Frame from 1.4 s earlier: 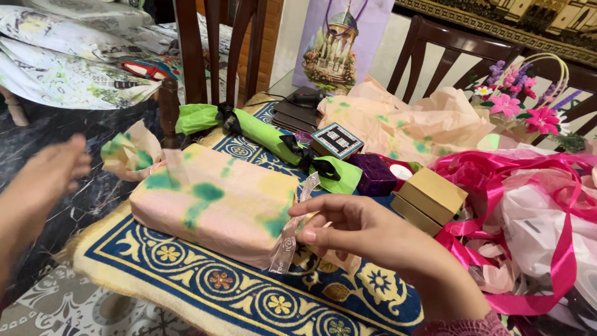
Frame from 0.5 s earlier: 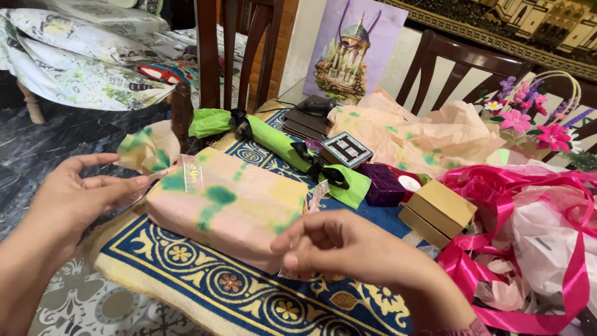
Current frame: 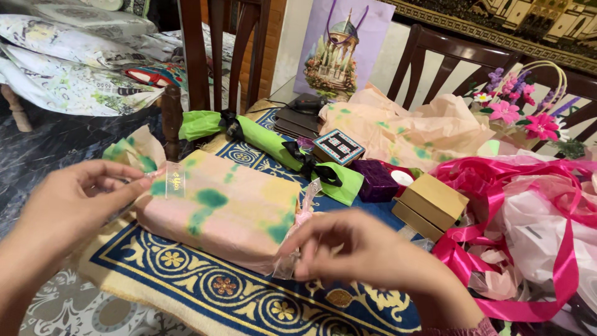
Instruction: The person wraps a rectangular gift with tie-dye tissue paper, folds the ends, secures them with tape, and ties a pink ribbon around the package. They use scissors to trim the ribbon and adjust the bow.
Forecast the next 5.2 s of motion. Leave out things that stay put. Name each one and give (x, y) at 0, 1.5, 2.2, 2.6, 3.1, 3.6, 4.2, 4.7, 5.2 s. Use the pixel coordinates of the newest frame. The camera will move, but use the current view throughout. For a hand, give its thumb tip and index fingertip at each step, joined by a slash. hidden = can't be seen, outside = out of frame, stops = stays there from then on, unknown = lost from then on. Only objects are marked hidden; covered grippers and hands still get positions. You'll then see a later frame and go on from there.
gold cardboard box: (430, 203) (430, 203) (430, 203) (439, 199) (433, 199) (485, 150) (373, 145) (379, 148) (379, 148)
bundle of pink ribbons and white plastic wrapping: (527, 229) (568, 225) (569, 215) (556, 204) (556, 204) (556, 204) (556, 204) (556, 204) (574, 224)
left hand: (141, 189)/(138, 183) (382, 207)/(382, 168) (432, 253)/(447, 234) (420, 240)/(437, 230) (394, 211)/(395, 188) (383, 206)/(388, 185) (350, 196)/(351, 171) (362, 209)/(378, 208) (383, 225)/(398, 234)
right hand: (304, 264)/(288, 252) (472, 224)/(518, 208) (543, 222)/(543, 213) (432, 226)/(472, 176) (428, 225)/(463, 185) (472, 168)/(509, 155) (364, 159)/(402, 137) (427, 202)/(419, 193) (467, 176)/(464, 174)

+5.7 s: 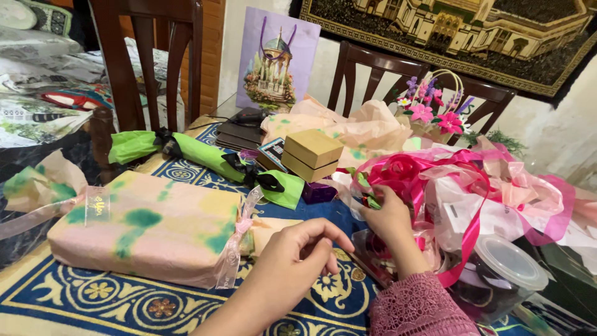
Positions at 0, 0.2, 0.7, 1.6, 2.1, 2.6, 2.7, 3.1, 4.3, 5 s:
beige mesh ribbon strip: hidden hidden hidden (350, 200) (343, 224) (297, 205) (295, 196) (292, 182) (244, 157) (227, 183)
bundle of pink ribbons and white plastic wrapping: (457, 201) (457, 201) (424, 188) (447, 205) stops
left hand: (332, 244)/(347, 251) (332, 243)/(345, 250) (298, 205)/(314, 209) (291, 204)/(304, 202) (302, 219)/(290, 186) (274, 209)/(272, 185) (285, 212)/(275, 175) (288, 178)/(299, 171) (246, 177)/(246, 171) (213, 190)/(216, 184)
right hand: (362, 209)/(374, 190) (350, 201)/(356, 188) (425, 154)/(440, 141) (341, 178)/(347, 176) (338, 187)/(333, 179) (325, 208)/(327, 200) (325, 197)/(324, 189) (326, 162)/(331, 152) (255, 187)/(263, 166) (258, 191)/(261, 167)

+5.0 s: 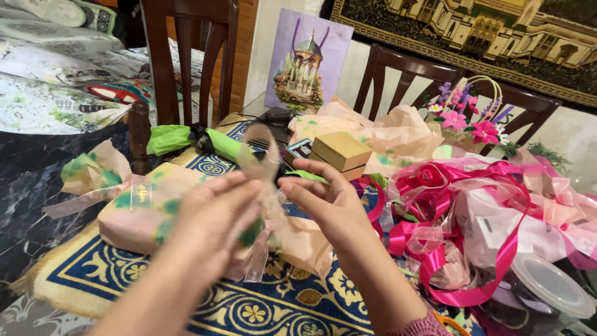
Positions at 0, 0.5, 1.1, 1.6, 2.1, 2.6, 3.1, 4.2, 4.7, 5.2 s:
beige mesh ribbon strip: (261, 177) (186, 188) (193, 198) (195, 198) (195, 201) (198, 199) (189, 203) (267, 165) (391, 183) (408, 194)
left hand: (249, 184)/(251, 178) (177, 190)/(154, 169) (186, 199)/(164, 174) (180, 206)/(178, 202) (157, 232)/(187, 205) (156, 238)/(189, 207) (167, 197)/(152, 193) (266, 184)/(252, 185) (347, 199)/(343, 185) (352, 229)/(352, 205)
right hand: (293, 187)/(295, 164) (302, 197)/(296, 182) (316, 191)/(322, 165) (338, 182)/(344, 159) (368, 180)/(370, 163) (381, 178)/(364, 168) (389, 186)/(372, 179) (324, 214)/(316, 198) (397, 210)/(395, 210) (427, 232)/(429, 224)

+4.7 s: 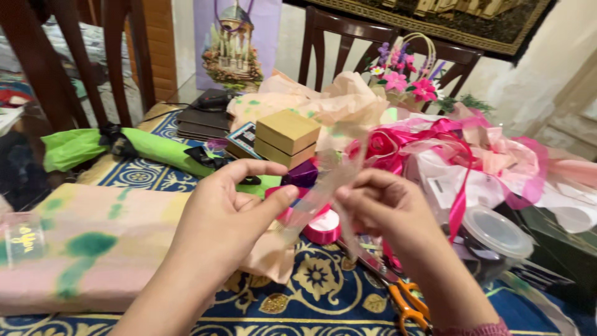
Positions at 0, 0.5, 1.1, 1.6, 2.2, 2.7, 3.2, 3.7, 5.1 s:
beige mesh ribbon strip: (334, 182) (360, 183) (342, 180) (342, 180) (342, 180) (342, 180) hidden hidden hidden
bundle of pink ribbons and white plastic wrapping: (438, 173) (438, 173) (435, 178) (427, 173) (436, 173) (425, 173) (437, 169) (420, 170) (356, 178)
left hand: (293, 194)/(288, 177) (305, 225)/(302, 196) (322, 234)/(318, 202) (306, 233)/(309, 201) (302, 230)/(306, 205) (305, 236)/(309, 214) (309, 241)/(313, 221) (311, 245)/(317, 226) (357, 253)/(354, 205)
right hand: (351, 194)/(350, 193) (385, 206)/(386, 196) (415, 154)/(438, 125) (435, 135)/(473, 112) (328, 177)/(323, 147) (387, 172)/(399, 154) (371, 171)/(374, 160) (410, 175)/(443, 125) (347, 221)/(335, 172)

